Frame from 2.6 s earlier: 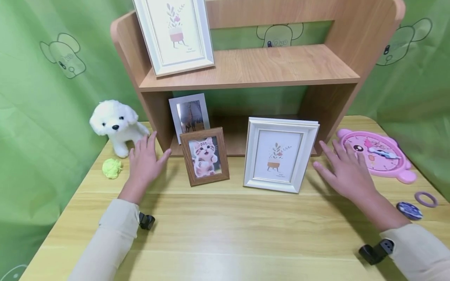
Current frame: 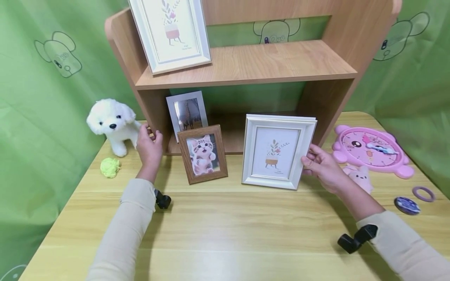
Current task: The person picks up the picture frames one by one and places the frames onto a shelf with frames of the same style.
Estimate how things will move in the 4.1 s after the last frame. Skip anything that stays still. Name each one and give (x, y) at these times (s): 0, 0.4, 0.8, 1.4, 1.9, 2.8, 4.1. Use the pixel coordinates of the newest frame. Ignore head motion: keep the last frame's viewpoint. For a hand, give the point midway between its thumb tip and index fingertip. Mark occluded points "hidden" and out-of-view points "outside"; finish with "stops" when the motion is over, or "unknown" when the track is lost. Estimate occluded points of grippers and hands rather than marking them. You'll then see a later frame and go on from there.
large white frame with plant print: (277, 151) (277, 151) (280, 150) (290, 143) (296, 135) (307, 108) (324, 62)
right hand: (309, 152) (310, 152) (312, 151) (326, 143) (334, 136) (352, 113) (377, 66)

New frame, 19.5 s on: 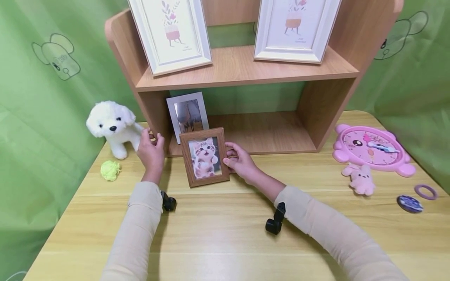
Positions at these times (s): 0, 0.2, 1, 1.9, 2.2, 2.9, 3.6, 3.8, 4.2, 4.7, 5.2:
brown wooden frame with kitten picture: (205, 157) (206, 156) (222, 146) (260, 134) (269, 131) (276, 124) (275, 120) (274, 119) stops
right hand: (235, 152) (237, 151) (253, 143) (287, 134) (295, 131) (303, 125) (302, 121) (301, 120) stops

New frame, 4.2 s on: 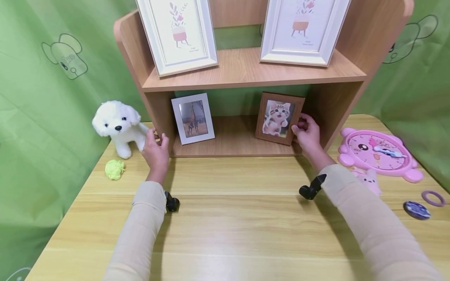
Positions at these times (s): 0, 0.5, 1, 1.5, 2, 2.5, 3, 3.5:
right hand: (305, 121) (306, 120) (305, 120) (306, 120) (306, 118) (306, 117) (309, 118) (315, 119)

